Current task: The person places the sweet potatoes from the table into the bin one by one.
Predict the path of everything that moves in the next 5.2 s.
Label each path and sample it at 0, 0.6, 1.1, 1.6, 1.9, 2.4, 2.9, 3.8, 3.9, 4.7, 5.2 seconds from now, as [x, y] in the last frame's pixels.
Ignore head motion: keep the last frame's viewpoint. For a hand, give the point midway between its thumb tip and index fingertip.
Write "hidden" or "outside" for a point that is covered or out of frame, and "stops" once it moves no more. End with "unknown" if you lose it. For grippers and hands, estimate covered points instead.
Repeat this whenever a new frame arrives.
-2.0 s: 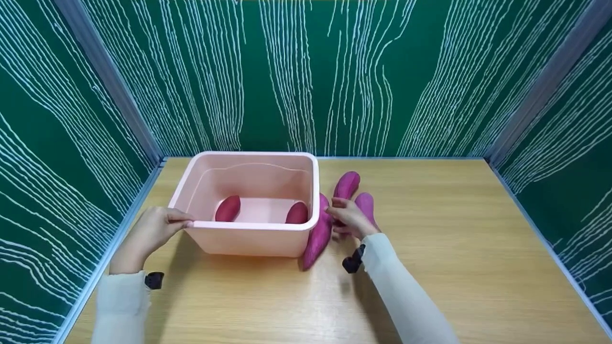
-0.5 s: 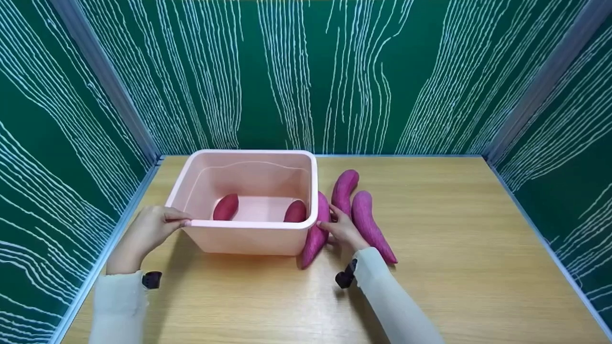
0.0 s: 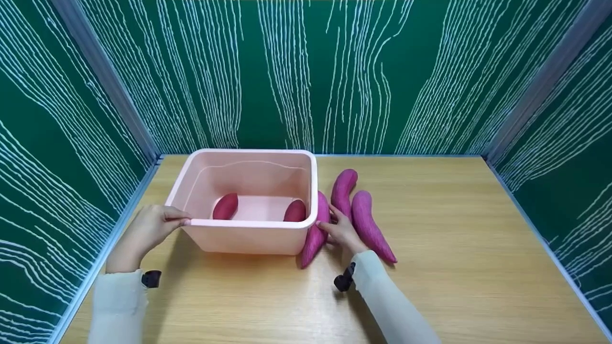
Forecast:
long magenta sweet potato: [318, 230] [318, 230] [320, 229] [321, 228] [322, 229] [324, 226] [325, 225] [328, 219] [329, 218] [335, 211] [338, 205]
right hand: [335, 212] [336, 212] [336, 213] [338, 213] [339, 214] [341, 213] [343, 212] [348, 206] [349, 206] [353, 198] [357, 192]

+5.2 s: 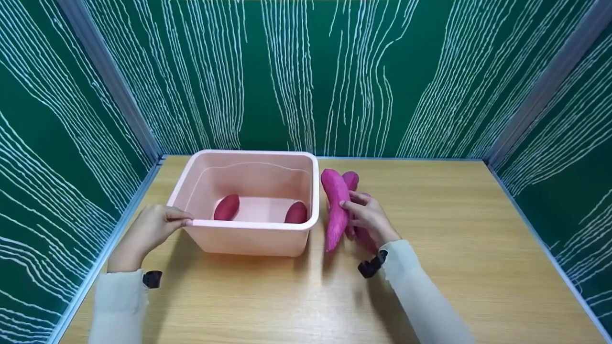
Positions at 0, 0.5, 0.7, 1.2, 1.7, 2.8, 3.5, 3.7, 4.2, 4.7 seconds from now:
long magenta sweet potato: [338, 207] [339, 202] [340, 200] [342, 194] [341, 188] [335, 179] [324, 172] [321, 170] [311, 168] [304, 166]
right hand: [358, 195] [359, 190] [359, 188] [362, 182] [359, 175] [352, 165] [340, 159] [337, 157] [325, 156] [320, 153]

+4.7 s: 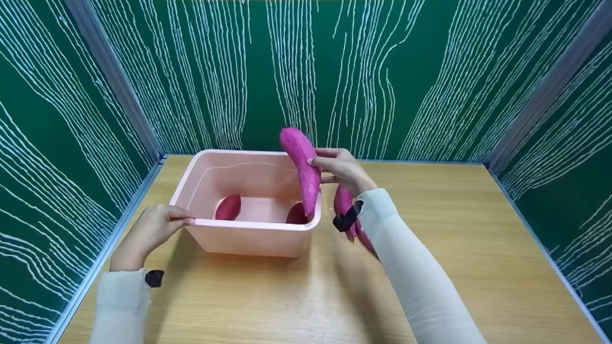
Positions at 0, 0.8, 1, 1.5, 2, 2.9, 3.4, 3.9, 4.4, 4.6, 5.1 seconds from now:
long magenta sweet potato: [306, 167] [292, 163] [289, 164] [286, 165] [284, 169] [280, 172] [254, 219] stops
right hand: [322, 155] [306, 151] [303, 151] [299, 152] [296, 156] [291, 160] [293, 160] [295, 158] [302, 154] [305, 154] [318, 150]

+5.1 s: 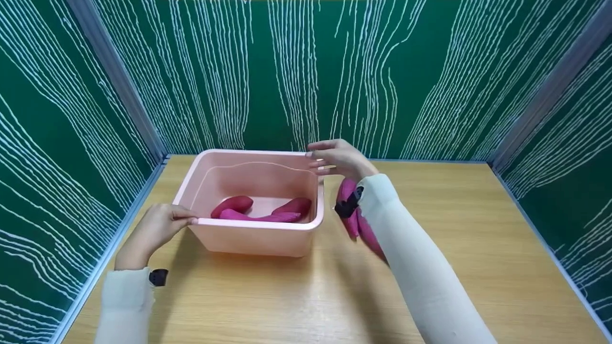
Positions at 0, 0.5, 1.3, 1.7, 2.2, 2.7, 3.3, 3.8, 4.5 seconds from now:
right hand: [320, 149] [335, 150] [356, 163] [368, 172] [381, 182] [391, 195] [389, 208] [387, 213] [385, 219]

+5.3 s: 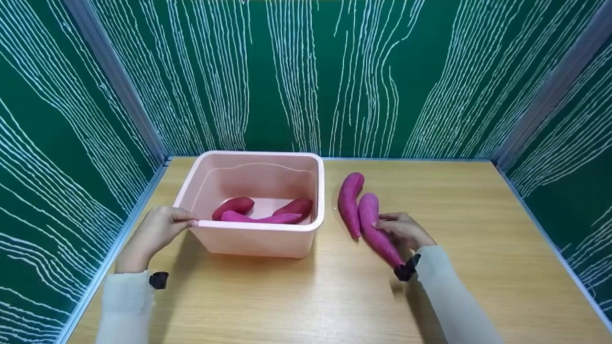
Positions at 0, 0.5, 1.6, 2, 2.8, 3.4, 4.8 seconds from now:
curved light purple sweet potato: [375, 232] [375, 229] [370, 220] [367, 215] [363, 205] [355, 192] [322, 166]
right hand: [387, 219] [387, 216] [383, 208] [380, 203] [375, 191] [368, 179] [333, 155]

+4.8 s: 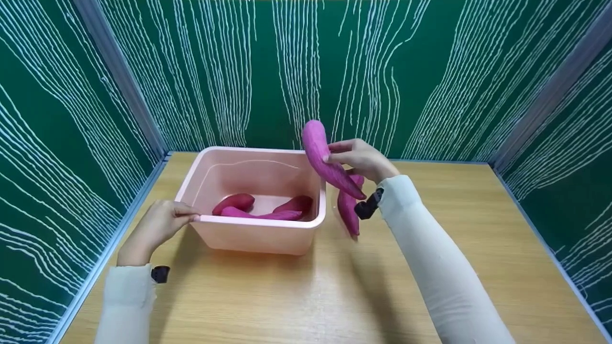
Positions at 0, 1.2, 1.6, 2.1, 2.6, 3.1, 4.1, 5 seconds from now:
curved light purple sweet potato: [324, 164] [288, 163] [282, 163] [278, 165] [275, 167] [276, 170] [267, 205] [267, 205]
right hand: [335, 153] [299, 153] [293, 154] [290, 157] [287, 159] [286, 162] [293, 161] [305, 157]

